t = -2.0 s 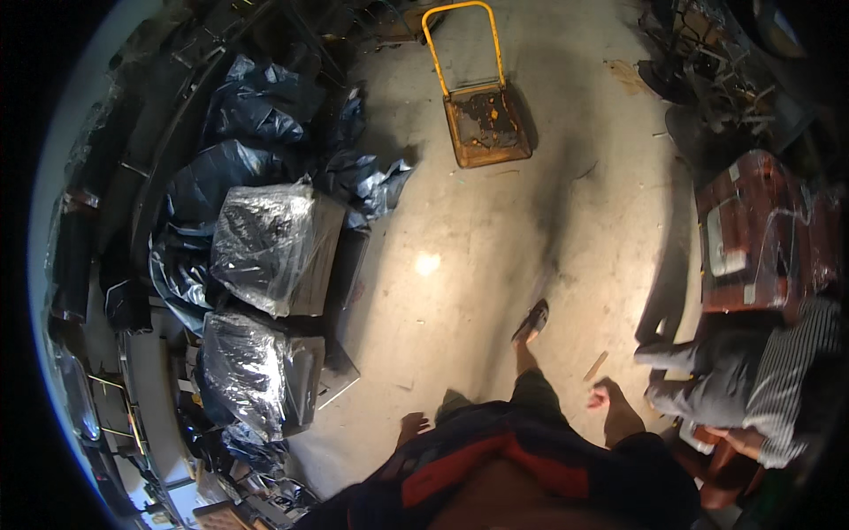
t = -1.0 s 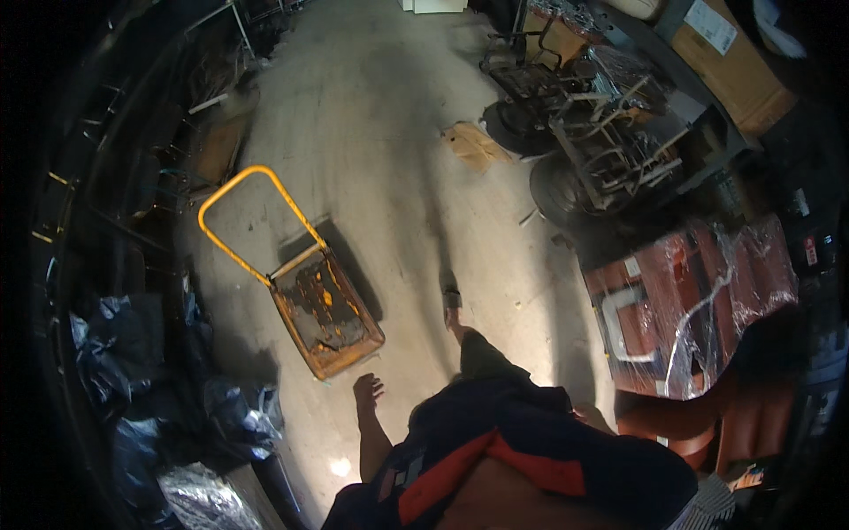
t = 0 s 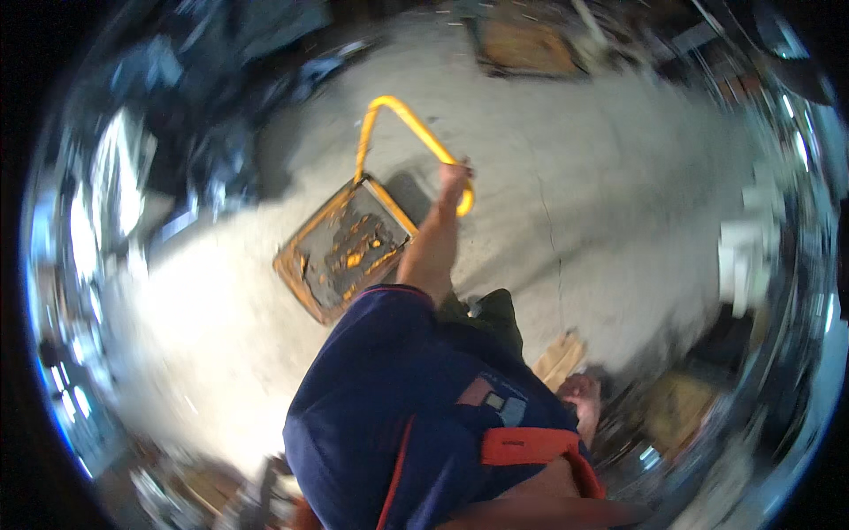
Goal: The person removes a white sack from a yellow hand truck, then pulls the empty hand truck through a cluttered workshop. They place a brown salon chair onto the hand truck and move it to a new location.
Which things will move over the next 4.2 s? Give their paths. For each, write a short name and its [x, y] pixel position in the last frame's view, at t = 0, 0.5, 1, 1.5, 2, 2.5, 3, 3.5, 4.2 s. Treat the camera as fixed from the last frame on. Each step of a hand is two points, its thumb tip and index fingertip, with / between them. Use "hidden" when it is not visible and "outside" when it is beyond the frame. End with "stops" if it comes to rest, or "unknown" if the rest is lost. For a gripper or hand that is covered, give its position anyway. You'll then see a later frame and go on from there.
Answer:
yellow-handled platform hand truck: [352, 244] [355, 255] [348, 259] [311, 285] [282, 311] stops
left hand: [463, 162]/[459, 164] [469, 221]/[462, 226] [436, 245]/[427, 248] [345, 324]/[340, 329] [539, 281]/[530, 287] [572, 274]/[564, 285] [553, 242]/[548, 251] [471, 198]/[467, 205] [458, 246]/[458, 253]
right hand: [575, 376]/[573, 371] [498, 166]/[484, 146] [413, 199]/[403, 198] [491, 213]/[480, 203] [610, 198]/[611, 199] [589, 183]/[593, 187] [600, 152]/[602, 155] [550, 79]/[553, 85] [392, 3]/[395, 2]

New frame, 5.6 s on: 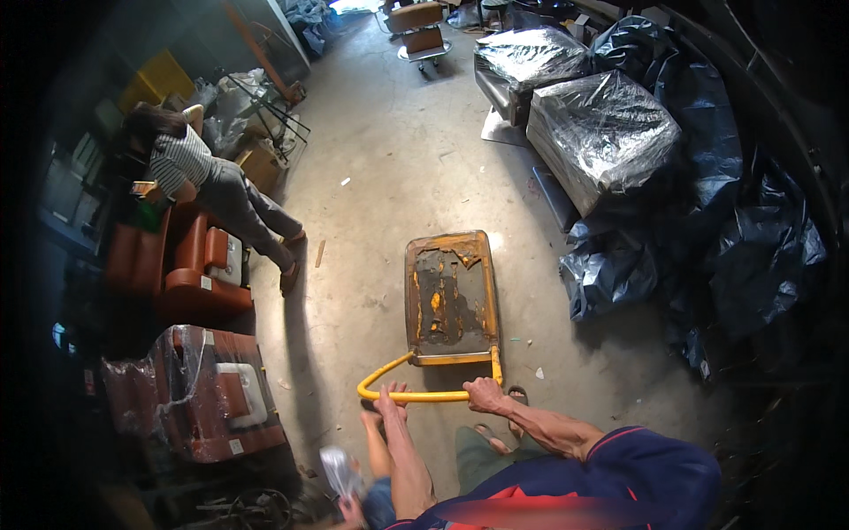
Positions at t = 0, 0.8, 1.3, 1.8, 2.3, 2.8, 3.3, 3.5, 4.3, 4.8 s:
yellow-handled platform hand truck: [451, 305] [439, 177] [421, 126] [401, 98] [396, 96] [388, 92] [387, 92] [385, 91] [381, 89] [364, 82]
left hand: [379, 384]/[384, 384] [417, 187]/[405, 191] [403, 112]/[393, 121] [393, 87]/[384, 95] [389, 63]/[382, 73] [390, 58]/[384, 67] [380, 55]/[375, 65] [380, 54]/[375, 63] [368, 53]/[363, 60] [338, 50]/[332, 58]
right hand: [472, 397]/[470, 391] [483, 177]/[482, 178] [450, 102]/[453, 106] [433, 77]/[434, 78] [423, 54]/[423, 55] [418, 48]/[420, 49] [410, 44]/[409, 45] [410, 44]/[410, 45] [400, 44]/[398, 45] [370, 43]/[369, 45]

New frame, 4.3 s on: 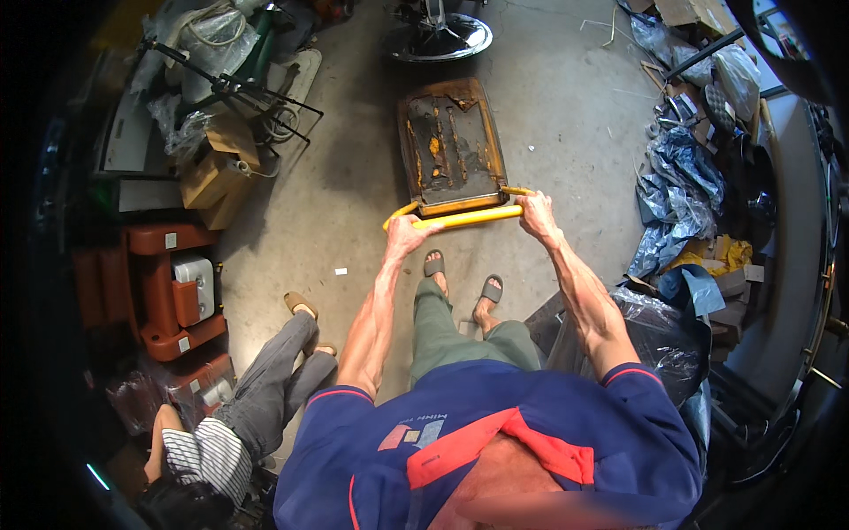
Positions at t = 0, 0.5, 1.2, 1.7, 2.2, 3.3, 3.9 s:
yellow-handled platform hand truck: [452, 154] [415, 74] [412, 34] [414, 35] [412, 44] [439, 108] [454, 187]
brown salon chair with chrome base: [435, 19] [435, 19] [435, 19] [435, 19] outside [447, 16] [446, 33]
left hand: [439, 226]/[421, 226] [385, 108]/[367, 113] [391, 52]/[373, 60] [389, 62]/[373, 68] [395, 63]/[379, 70] [405, 137]/[392, 128] [409, 228]/[395, 220]
right hand: [525, 208]/[518, 205] [472, 116]/[468, 115] [470, 60]/[467, 60] [470, 72]/[469, 72] [476, 79]/[476, 79] [485, 132]/[486, 133] [489, 220]/[489, 220]

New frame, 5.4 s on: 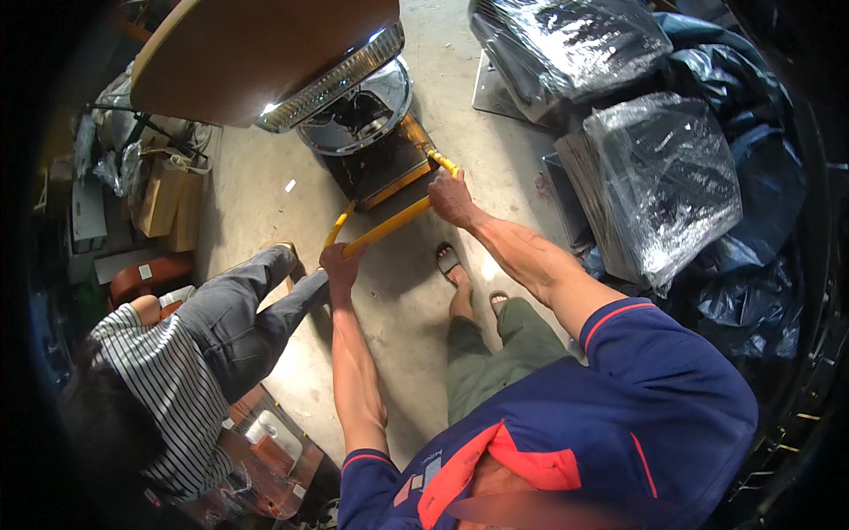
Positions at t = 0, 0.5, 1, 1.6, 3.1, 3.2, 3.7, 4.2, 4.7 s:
yellow-handled platform hand truck: [379, 164] [441, 275] [501, 356] [479, 440] [512, 522] [514, 529] outside outside outside
brown salon chair with chrome base: [302, 69] [348, 149] [406, 262] [471, 415] outside outside outside outside outside
left hand: [367, 244]/[353, 251] [415, 348]/[399, 350] [447, 411]/[431, 407] [497, 458]/[479, 450] outside outside outside outside outside
right hand: [434, 193]/[438, 195] [479, 304]/[481, 305] [506, 382]/[505, 379] [546, 428]/[548, 425] [546, 514]/[547, 513] [542, 525]/[543, 524] outside outside outside

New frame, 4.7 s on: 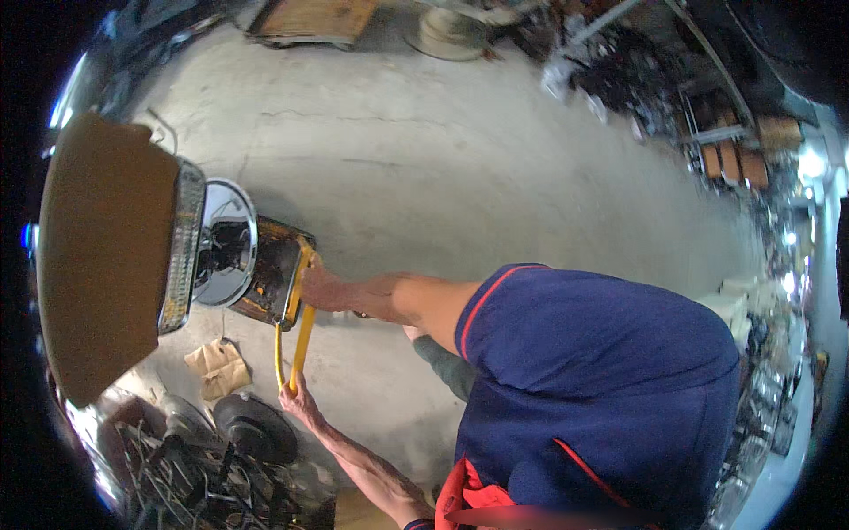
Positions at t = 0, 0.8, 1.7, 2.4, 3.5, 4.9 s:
yellow-handled platform hand truck: [273, 272] [360, 430] [378, 435] [404, 419] [396, 404] [428, 401]
brown salon chair with chrome base: [135, 249] [240, 433] [262, 427] [267, 423] hidden outside
left hand: [300, 374]/[294, 380] [420, 469]/[408, 473] [442, 480]/[430, 485] [479, 483]/[463, 490] unknown
right hand: [307, 292]/[311, 292] [436, 397]/[435, 393] [464, 417]/[460, 414] [499, 425]/[497, 422] [475, 416]/[468, 413] unknown

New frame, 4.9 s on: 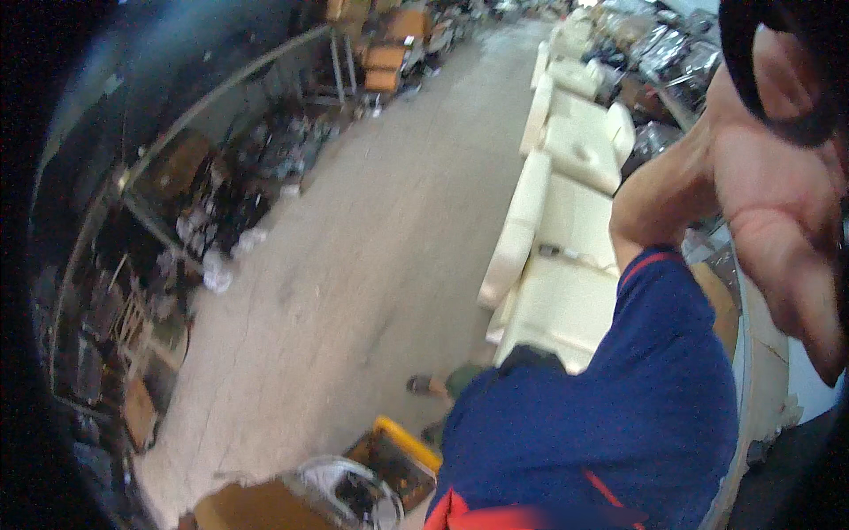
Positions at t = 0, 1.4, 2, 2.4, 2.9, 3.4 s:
yellow-handled platform hand truck: [395, 466] [395, 466] [395, 466] [395, 466] [395, 466] [374, 469]
brown salon chair with chrome base: [272, 510] [272, 510] [272, 510] [272, 510] [272, 510] [217, 523]
right hand: [670, 18]/[681, 7] [539, 365]/[540, 366] [523, 354]/[521, 351] [532, 370]/[531, 369] [436, 398]/[440, 388] [411, 468]/[419, 472]

